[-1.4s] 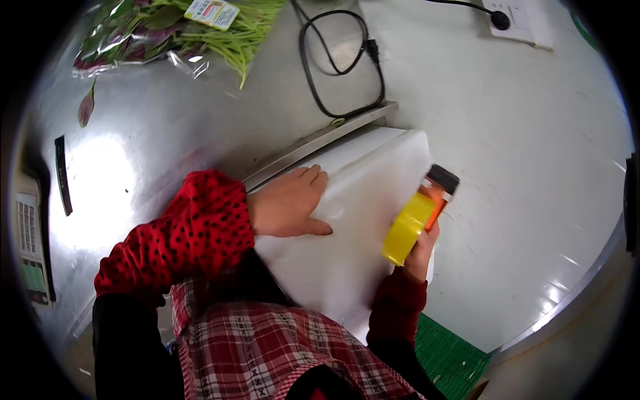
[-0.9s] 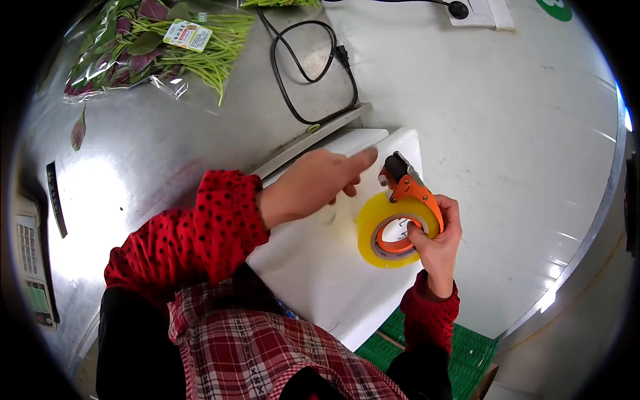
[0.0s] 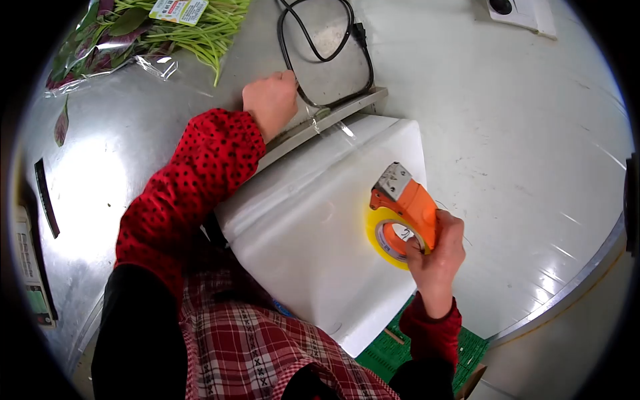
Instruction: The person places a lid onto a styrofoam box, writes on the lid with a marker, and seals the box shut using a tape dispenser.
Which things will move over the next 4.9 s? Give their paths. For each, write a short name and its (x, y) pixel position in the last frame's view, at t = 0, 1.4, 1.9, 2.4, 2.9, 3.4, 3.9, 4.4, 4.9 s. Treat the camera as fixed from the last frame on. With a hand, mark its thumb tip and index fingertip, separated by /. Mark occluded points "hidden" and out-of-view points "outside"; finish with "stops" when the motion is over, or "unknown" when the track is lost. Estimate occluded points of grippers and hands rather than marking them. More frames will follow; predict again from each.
orange tape dispenser with yellow tape roll: (402, 213) (375, 240) (361, 243) (365, 241) (359, 228) (415, 282) (457, 307) (455, 318) (477, 304)
white styrofoam lid: (335, 235) (335, 235) (335, 235) (329, 244) (323, 242) (311, 237) (354, 256) (371, 226) (352, 200)
left hand: (296, 85)/(286, 87) (276, 165)/(271, 157) (273, 196)/(271, 185) (265, 305)/(233, 248) (293, 287)/(308, 269) (328, 304)/(353, 292) (378, 308)/(399, 303) (350, 311)/(357, 308) (501, 166)/(510, 149)
right hand: (418, 241)/(441, 211) (401, 262)/(409, 237) (384, 251)/(392, 236) (389, 249)/(399, 235) (371, 234)/(388, 224) (423, 267)/(432, 271) (474, 299)/(480, 304) (463, 312)/(469, 318) (472, 307)/(493, 304)

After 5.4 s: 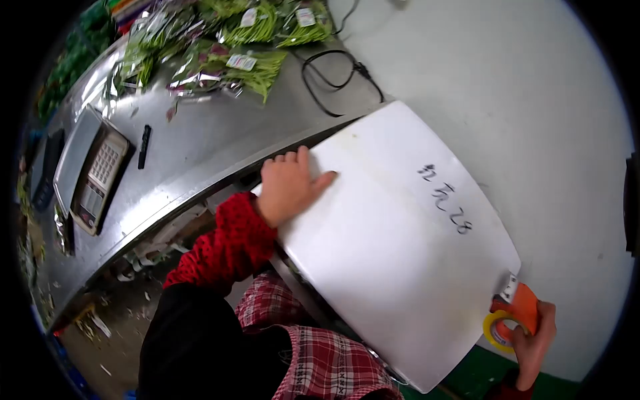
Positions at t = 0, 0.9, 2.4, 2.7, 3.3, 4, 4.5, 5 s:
orange tape dispenser with yellow tape roll: (511, 315) (514, 302) (450, 361) (446, 362) (458, 352) (454, 351) (460, 349) (458, 348)
white styrofoam lid: (390, 240) (375, 214) (404, 238) (401, 238) (368, 224) stops
white styrofoam box: (310, 305) (330, 184) (322, 186) (323, 190) (308, 175) stops
left hand: (329, 173)/(301, 145) (321, 142)/(322, 144) (346, 103)/(351, 113) (359, 120)/(372, 112) (284, 90)/(284, 87) (311, 152)/(310, 149) (301, 153)/(302, 159) (270, 148)/(282, 153)
right hand: (522, 329)/(534, 306) (537, 305)/(547, 275) (462, 363)/(474, 352) (459, 363)/(472, 351) (468, 357)/(482, 344) (466, 354)/(477, 340) (471, 351)/(481, 338) (468, 353)/(483, 338)

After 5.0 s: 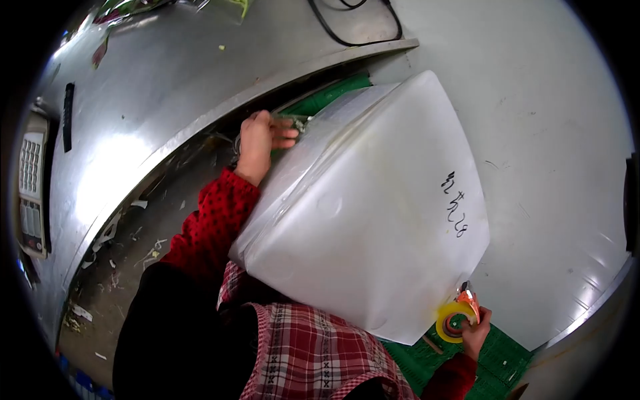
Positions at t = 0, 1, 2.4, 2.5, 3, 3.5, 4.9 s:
orange tape dispenser with yellow tape roll: (458, 316) (454, 319) (439, 318) (436, 320) (495, 282) (472, 280) (420, 309)
white styrofoam lid: (385, 215) (385, 215) (385, 215) (385, 215) (404, 224) (388, 219) (377, 279)
left hand: (265, 112)/(281, 117) (303, 93)/(308, 100) (293, 115)/(287, 113) (349, 117)/(343, 98) (409, 220)/(445, 180) (422, 208)/(437, 173) (420, 262)/(420, 257)
right hand: (467, 321)/(478, 309) (465, 325)/(472, 313) (447, 321)/(456, 310) (445, 321)/(456, 310) (490, 289)/(510, 284) (475, 280)/(487, 276) (420, 299)/(424, 301)

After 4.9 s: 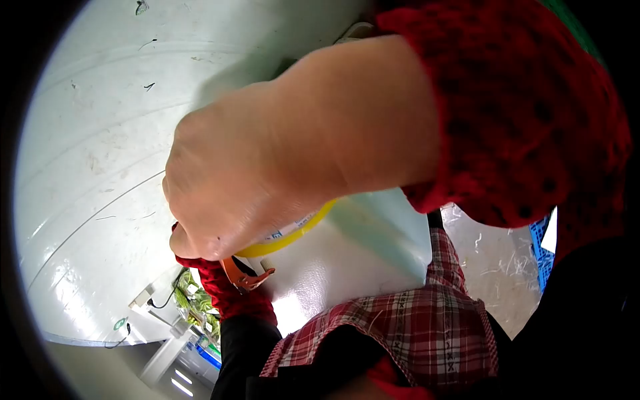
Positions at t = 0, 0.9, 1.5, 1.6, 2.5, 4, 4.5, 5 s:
orange tape dispenser with yellow tape roll: (262, 252) (239, 291) (342, 199) (344, 197) hidden (405, 170) (385, 141) (415, 118)
white styrofoam lid: (310, 260) (283, 283) (265, 274) (258, 276) (265, 323) (268, 251) (264, 263) (270, 254)
left hand: (238, 161)/(236, 151) (249, 175)/(250, 178) (216, 180)/(216, 191) (168, 178)/(170, 182) (286, 355)/(292, 335) (244, 324)/(229, 315) (214, 207)/(176, 187) (214, 202)/(176, 181)
right hand: (273, 155)/(257, 154) (247, 250)/(204, 252) (364, 170)/(344, 158) (367, 182)/(342, 164) (346, 223)/(351, 168) (443, 136)/(387, 108) (412, 130)/(378, 95) (434, 109)/(411, 78)

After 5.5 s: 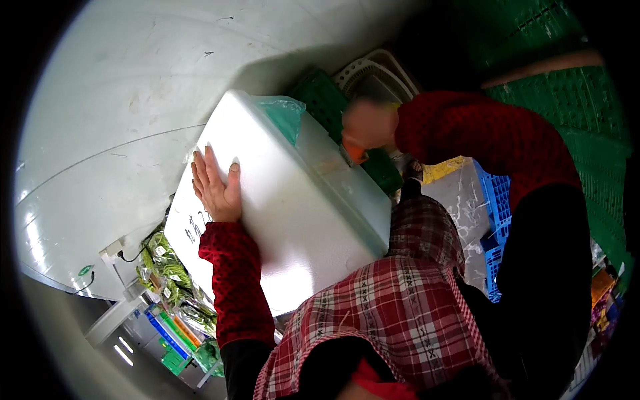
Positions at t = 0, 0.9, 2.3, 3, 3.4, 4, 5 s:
orange tape dispenser with yellow tape roll: (357, 152) (274, 181) (172, 197) (174, 200) (180, 260) (191, 277) (205, 291)
white styrofoam lid: (262, 205) (229, 250) (226, 273) (239, 265) stops
left hand: (235, 166)/(207, 147) (213, 191)/(206, 185) (219, 282)/(225, 277) (204, 274)/(201, 270) (191, 288)/(196, 277) (194, 287)/(200, 284) (231, 279)/(230, 278)
right hand: (352, 137)/(362, 135) (278, 178)/(252, 140) (171, 202)/(171, 191) (174, 203)/(173, 195) (174, 261)/(166, 256) (187, 279)/(174, 275) (201, 291)/(184, 293)

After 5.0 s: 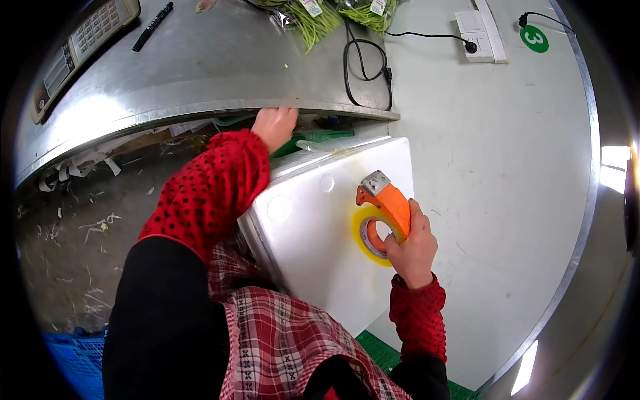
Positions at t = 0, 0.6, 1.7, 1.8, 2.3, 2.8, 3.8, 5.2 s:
orange tape dispenser with yellow tape roll: (382, 217) (370, 209) (387, 298) (378, 316) (344, 294) (310, 279) (299, 320) (186, 279)
white styrofoam lid: (340, 230) (340, 230) (340, 230) (340, 230) (356, 207) (357, 205) (303, 143) (283, 161)
white styrofoam box: (300, 165) (300, 165) (300, 165) (300, 165) (300, 165) (300, 165) hidden (204, 191)
left hand: (287, 119)/(285, 113) (284, 155)/(283, 155) (293, 89)/(283, 84) (279, 60)/(273, 56) (355, 266)/(384, 257) (355, 269)/(382, 256) (364, 198)/(384, 181) (340, 60)/(325, 42)
right hand: (393, 233)/(412, 200) (388, 221)/(394, 180) (387, 308)/(406, 292) (382, 324)/(400, 310) (343, 302)/(360, 293) (309, 287)/(321, 272) (304, 313)/(315, 305) (185, 279)/(202, 269)

